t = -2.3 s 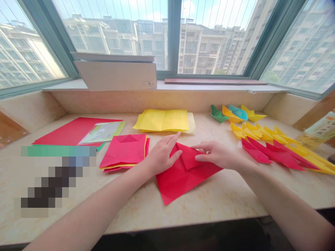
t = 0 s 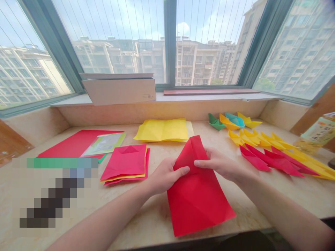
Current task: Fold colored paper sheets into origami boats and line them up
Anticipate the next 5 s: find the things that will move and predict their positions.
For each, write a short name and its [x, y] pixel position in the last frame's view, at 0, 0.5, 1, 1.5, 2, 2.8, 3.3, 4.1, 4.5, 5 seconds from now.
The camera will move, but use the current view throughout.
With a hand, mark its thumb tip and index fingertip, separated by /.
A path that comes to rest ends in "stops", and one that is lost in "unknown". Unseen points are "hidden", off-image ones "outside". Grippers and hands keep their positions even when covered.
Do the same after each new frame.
red origami paper sheet: [198, 188] [200, 190] [198, 202] [201, 203] [201, 198] [201, 194] [201, 198] [203, 205] [206, 179] [176, 142]
left hand: [191, 168]/[194, 169] [191, 165]/[192, 178] [187, 160]/[186, 168] [186, 159]/[185, 174] [188, 162]/[186, 177] [189, 163]/[188, 177] [185, 160]/[177, 175] [185, 156]/[180, 171] [187, 165]/[186, 183] [173, 148]/[168, 141]
right hand: [196, 164]/[189, 159] [193, 162]/[189, 164] [187, 175]/[187, 179] [189, 179]/[186, 182] [193, 167]/[189, 168] [194, 165]/[191, 166] [191, 169]/[188, 170] [191, 175]/[188, 177] [201, 152]/[197, 151] [198, 178]/[188, 156]

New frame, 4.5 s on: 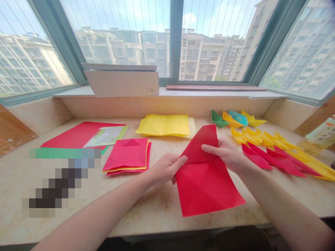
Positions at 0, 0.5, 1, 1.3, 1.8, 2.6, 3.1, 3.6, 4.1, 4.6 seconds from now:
red origami paper sheet: [206, 174] [177, 137] [183, 154] [185, 156] stops
left hand: [188, 159]/[186, 177] [174, 142]/[170, 135] [175, 150]/[177, 151] [178, 163]/[183, 162] [181, 164]/[183, 165] [181, 165]/[183, 164] [181, 168]/[184, 167] [185, 170]/[184, 165] [184, 166]/[185, 162] [184, 167]/[185, 160]
right hand: [203, 147]/[198, 146] [197, 172]/[189, 150] [199, 166]/[189, 166] [193, 164]/[193, 169] [188, 159]/[193, 162] [192, 153]/[189, 154] [190, 157]/[191, 162] [190, 159]/[191, 162] [189, 159]/[188, 161] [189, 159]/[188, 162]

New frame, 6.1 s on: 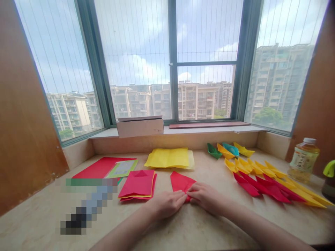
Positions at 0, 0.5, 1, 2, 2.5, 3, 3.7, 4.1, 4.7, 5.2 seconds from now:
red origami paper sheet: [182, 184] [180, 176] [182, 182] [183, 182] [186, 191] [188, 190] [185, 190] [183, 189] stops
left hand: [180, 203]/[186, 200] [181, 185]/[181, 188] [185, 196]/[189, 189] [178, 190]/[185, 184] [185, 216]/[189, 198] [184, 206]/[190, 198] [185, 206]/[186, 199] [186, 204]/[180, 190] [186, 203]/[179, 192] [187, 204]/[178, 177]
right hand: [191, 200]/[188, 199] [188, 182]/[187, 185] [192, 190]/[183, 190] [195, 185]/[188, 186] [194, 194]/[189, 185] [195, 192]/[191, 183] [195, 193]/[188, 193] [193, 189]/[188, 189] [184, 193]/[181, 187] [184, 194]/[178, 191]

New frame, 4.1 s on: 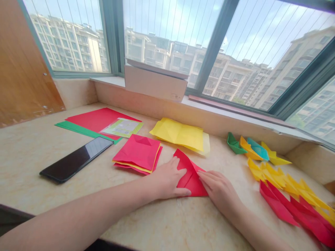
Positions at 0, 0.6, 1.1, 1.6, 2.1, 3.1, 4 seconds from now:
left hand: [191, 196]/[185, 174] [193, 195]/[184, 176] [192, 195]/[187, 159] [193, 196]/[189, 162] [193, 193]/[185, 176] [191, 186]/[184, 173] [190, 186]/[186, 165]
right hand: [203, 179]/[195, 176] [190, 179]/[188, 172] [190, 182]/[183, 174] [192, 180]/[189, 165] [199, 173]/[190, 164] [197, 181]/[185, 173] [193, 203]/[188, 178]

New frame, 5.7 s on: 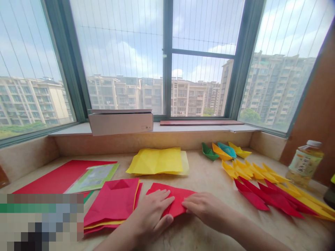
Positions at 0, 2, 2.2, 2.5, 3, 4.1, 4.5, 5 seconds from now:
red origami paper sheet: [176, 198] [178, 202] [178, 202] [178, 202] [179, 201] [181, 187] [178, 187] [179, 185]
left hand: [176, 218]/[177, 200] [165, 213]/[169, 217] unknown
right hand: [189, 210]/[186, 213] [198, 202]/[202, 212] [197, 200]/[203, 209] [195, 200]/[199, 207] [194, 200]/[199, 208] [196, 192]/[199, 191] [193, 192]/[189, 188] [194, 190]/[189, 187]

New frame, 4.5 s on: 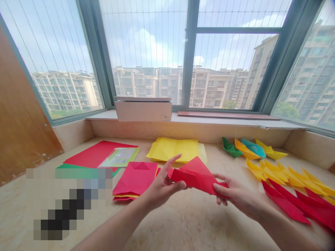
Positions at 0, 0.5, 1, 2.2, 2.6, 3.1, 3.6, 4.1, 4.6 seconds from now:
red origami paper sheet: [196, 176] [198, 174] [200, 170] [199, 170] [198, 170] [201, 172] [200, 172] [199, 171] [207, 173]
left hand: [186, 184]/[180, 158] [183, 178]/[185, 165] [182, 176]/[181, 175] [180, 169]/[179, 172] [180, 170]/[176, 162] [192, 188]/[192, 175] [190, 186]/[191, 182] [191, 181]/[192, 176] [200, 196]/[200, 200]
right hand: [213, 183]/[206, 179] [214, 182]/[207, 178] [217, 179]/[210, 174] [216, 178]/[209, 172] [217, 178]/[209, 172] [218, 177]/[212, 169] [218, 178]/[211, 170] [218, 176]/[212, 170] [226, 169]/[220, 162]

